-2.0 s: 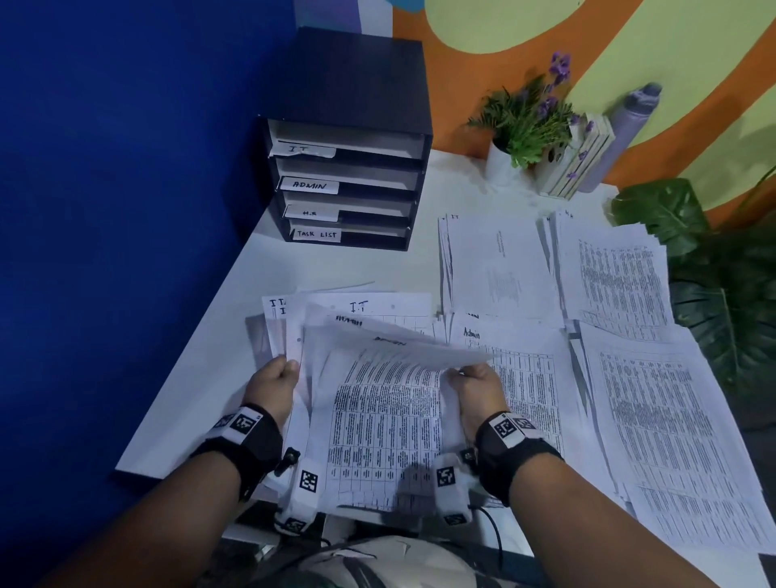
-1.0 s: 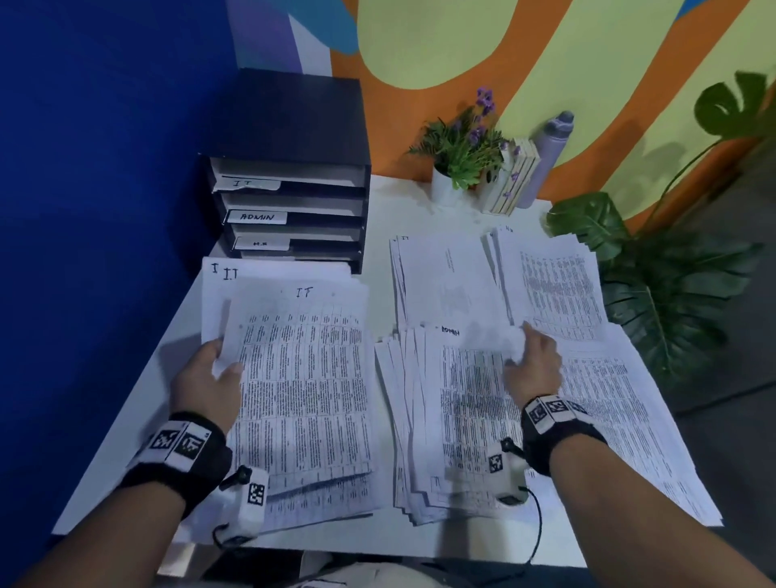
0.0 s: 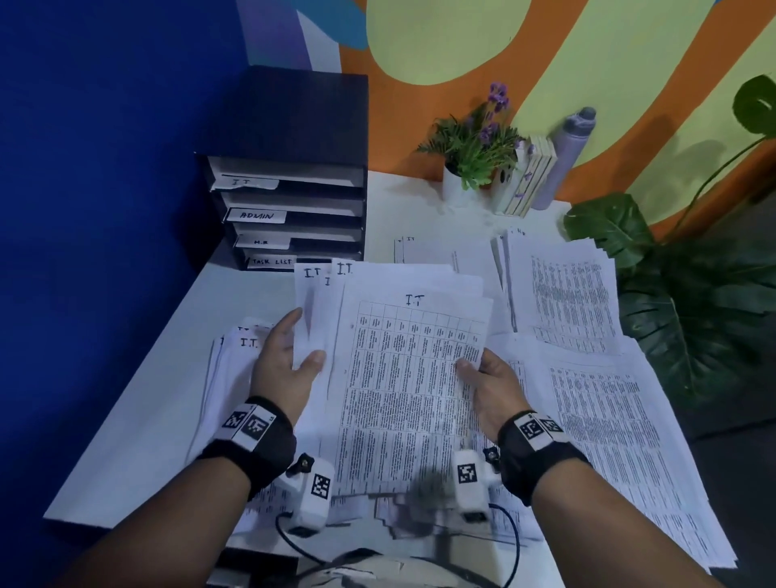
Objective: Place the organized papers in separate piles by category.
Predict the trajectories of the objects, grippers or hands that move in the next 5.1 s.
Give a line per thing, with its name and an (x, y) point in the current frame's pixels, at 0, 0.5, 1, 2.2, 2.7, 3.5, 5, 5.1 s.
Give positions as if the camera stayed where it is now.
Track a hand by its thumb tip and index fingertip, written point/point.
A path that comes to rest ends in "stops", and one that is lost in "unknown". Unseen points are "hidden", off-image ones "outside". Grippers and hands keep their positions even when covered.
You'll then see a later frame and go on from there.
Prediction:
printed table sheets marked IT: (400, 388) (407, 388) (393, 371) (462, 271) (448, 274) (447, 282) stops
printed table sheets marked I.T.: (230, 388) (230, 388) (230, 388) (230, 388) (230, 388) (321, 399) (349, 390) (342, 390)
table sheet marked ADMIN: hidden hidden hidden hidden hidden (262, 381) (257, 345) (258, 345)
left hand: (317, 354)/(304, 308) (328, 360)/(311, 319) (349, 363)/(309, 301) (330, 344)/(310, 305) (292, 426)/(261, 378) (254, 413)/(240, 383) (254, 374)/(250, 366) (254, 371)/(251, 364)
right hand: (456, 365)/(453, 358) (457, 367)/(476, 370) (438, 352)/(438, 338) (498, 310)/(519, 290) (473, 295)/(473, 265) (404, 386)/(410, 388) (410, 378)/(407, 358) (406, 376)/(402, 359)

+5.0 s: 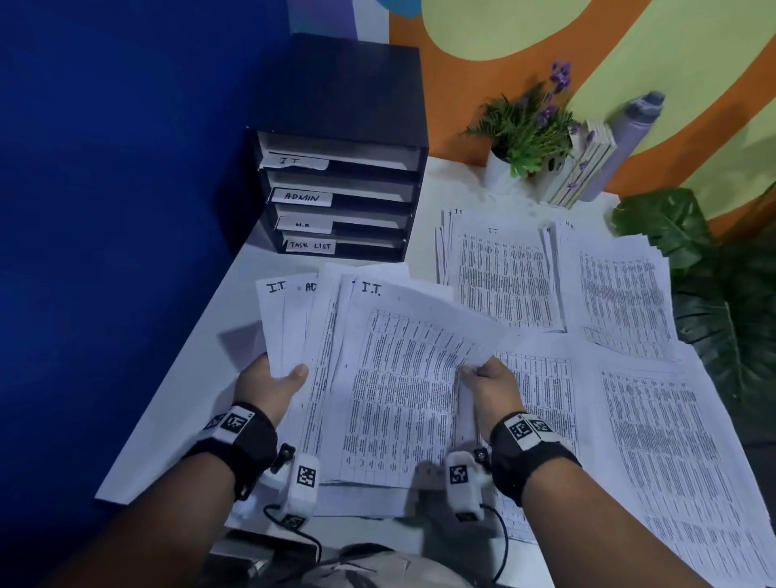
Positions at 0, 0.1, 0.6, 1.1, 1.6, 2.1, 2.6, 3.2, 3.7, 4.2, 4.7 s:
printed table sheets marked I.T.: (406, 388) (400, 388) (399, 376) (485, 301) (497, 277) (505, 274) stops
table sheet marked ADMIN: (303, 333) (305, 333) (312, 338) (349, 359) (355, 365) (396, 368) (430, 402) (485, 386) (506, 462) (506, 455) (543, 431)
faintly printed sheets marked I.T.: (276, 321) (276, 321) (273, 320) (263, 309) (266, 316) (306, 310) (342, 325) (374, 307) (358, 295) (337, 300) (400, 352)
left hand: (302, 364)/(299, 356) (303, 361)/(299, 354) (302, 356)/(301, 350) (288, 341)/(285, 341) (294, 349)/(290, 347) (312, 347)/(315, 343) (348, 350)/(346, 342) (346, 323)/(346, 328) (319, 323)/(312, 335) (301, 332)/(293, 342) (351, 338)/(360, 338)
right hand: (460, 376)/(457, 355) (456, 374)/(453, 356) (460, 353)/(467, 358) (546, 303)/(539, 294) (532, 280)/(526, 248) (449, 346)/(448, 344) (486, 370)/(484, 366) (539, 369)/(538, 356) (531, 421)/(519, 397) (557, 413)/(550, 406) (481, 363)/(492, 339)

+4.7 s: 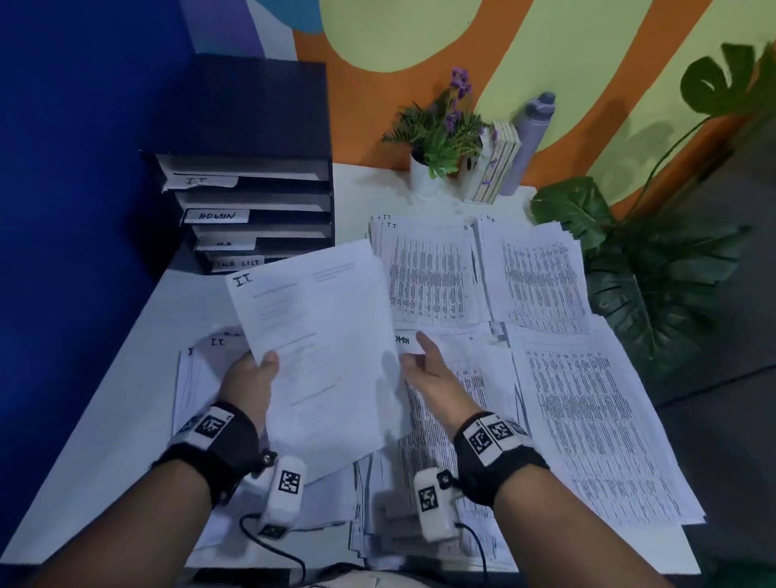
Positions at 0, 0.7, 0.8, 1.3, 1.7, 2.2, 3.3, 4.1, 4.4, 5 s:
faintly printed sheets marked I.T.: (321, 358) (428, 284) (425, 276) stops
grey text sheets marked I.T.: (212, 376) (212, 376) (212, 376) (212, 376) (313, 415) (298, 413) (301, 453) (305, 458) (311, 462) (296, 463)
left hand: (272, 351)/(283, 349) (270, 396)/(247, 366) (260, 418)/(227, 381) (264, 454)/(225, 395) (242, 422)/(228, 393) (236, 413)/(232, 399) (233, 421)/(240, 404) (227, 431)/(247, 414) (235, 437)/(202, 393) (207, 417)/(205, 402)
right hand: (402, 357)/(415, 333) (476, 309)/(482, 302) (477, 300)/(483, 292) (358, 352)/(365, 354) (374, 375)/(379, 369) (377, 369)/(375, 361) (376, 382)/(374, 371) (376, 392)/(371, 378) (389, 398)/(398, 362) (365, 393)/(361, 378)

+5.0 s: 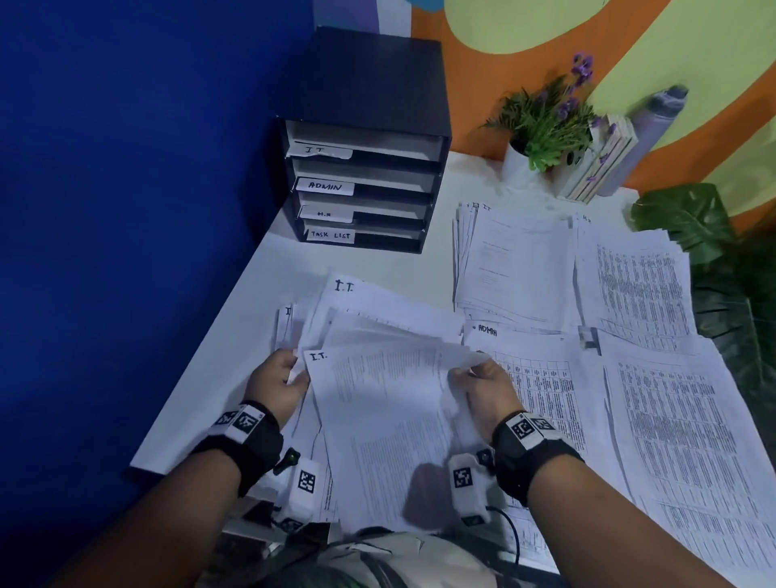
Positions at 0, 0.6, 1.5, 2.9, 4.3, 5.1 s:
grey text sheets marked I.T.: (390, 430) (391, 384) (545, 252) (523, 269) (523, 269) hidden
paragraph text sheets marked I.T.: hidden hidden (363, 395) (387, 389) (382, 355) (519, 261)
left hand: (304, 374)/(302, 359) (341, 356)/(339, 334) (336, 403)/(297, 352) (299, 382)/(294, 367) (333, 335)/(328, 324) (368, 315)/(368, 286)
right hand: (451, 377)/(448, 362) (453, 324)/(473, 300) (593, 293)/(601, 268) (454, 361)/(466, 376) (456, 335)/(457, 333) (587, 304)/(581, 292)

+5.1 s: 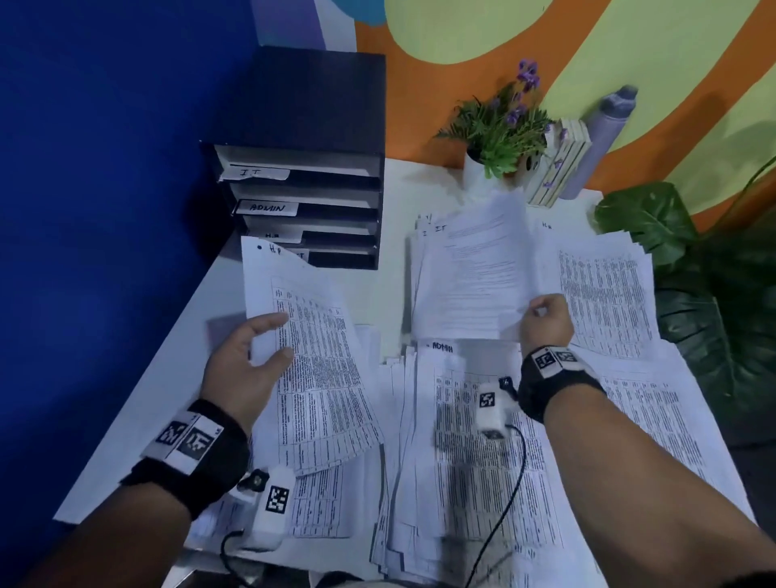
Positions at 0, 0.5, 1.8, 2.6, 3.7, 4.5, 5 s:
table sheet marked H.R.: (309, 358) (385, 292) (599, 296) stops
sheets marked TASK LIST: hidden hidden (307, 429) (346, 404) (344, 401) (345, 410) (335, 404)
left hand: (293, 347)/(289, 316) (399, 294)/(407, 248) (287, 425)/(251, 389) (261, 422)/(231, 393) (237, 417)/(232, 395) (256, 404)/(236, 381) (230, 399)/(229, 386)
right hand: (539, 316)/(532, 304) (437, 332)/(437, 305) (411, 367)/(406, 366) (395, 402)/(392, 398) (410, 409)/(403, 390) (403, 401)/(398, 382) (396, 408)/(392, 405)

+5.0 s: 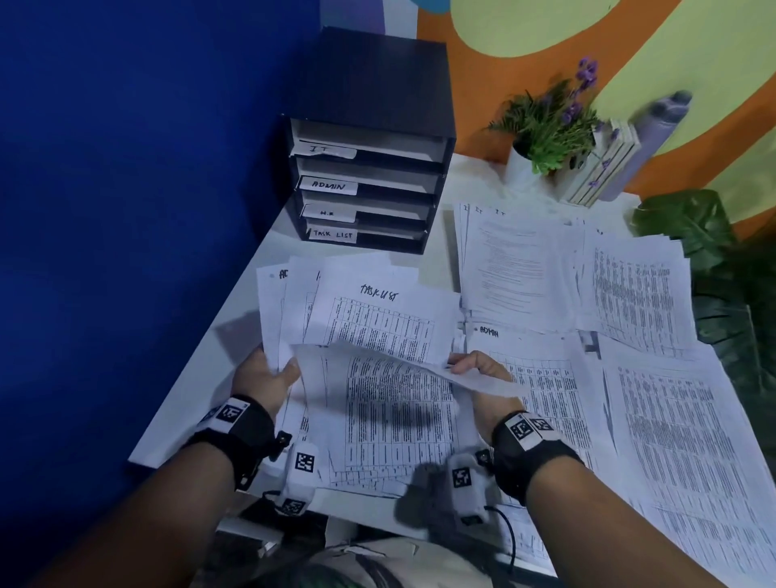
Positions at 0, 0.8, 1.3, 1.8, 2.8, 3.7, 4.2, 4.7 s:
sheets marked TASK LIST: (388, 376) (383, 375) (392, 393) (410, 349) (452, 300) (590, 351) (703, 461) (739, 472)
single table sheet marked IT: hidden hidden (332, 279) (318, 278) hidden (489, 253) (516, 349) (532, 356)
left hand: (295, 363)/(293, 351) (319, 357)/(320, 356) (297, 366)/(301, 364) (335, 330)/(343, 328) (392, 308)/(387, 301) (501, 323)/(505, 320) (492, 333)/(509, 317) (492, 322)/(497, 274)
right hand: (450, 383)/(452, 378) (453, 369)/(451, 366) (453, 373)/(448, 362) (460, 347)/(468, 325) (639, 435)/(626, 404) (609, 363)/(621, 339) (753, 434)/(774, 403) (579, 349)/(575, 333)

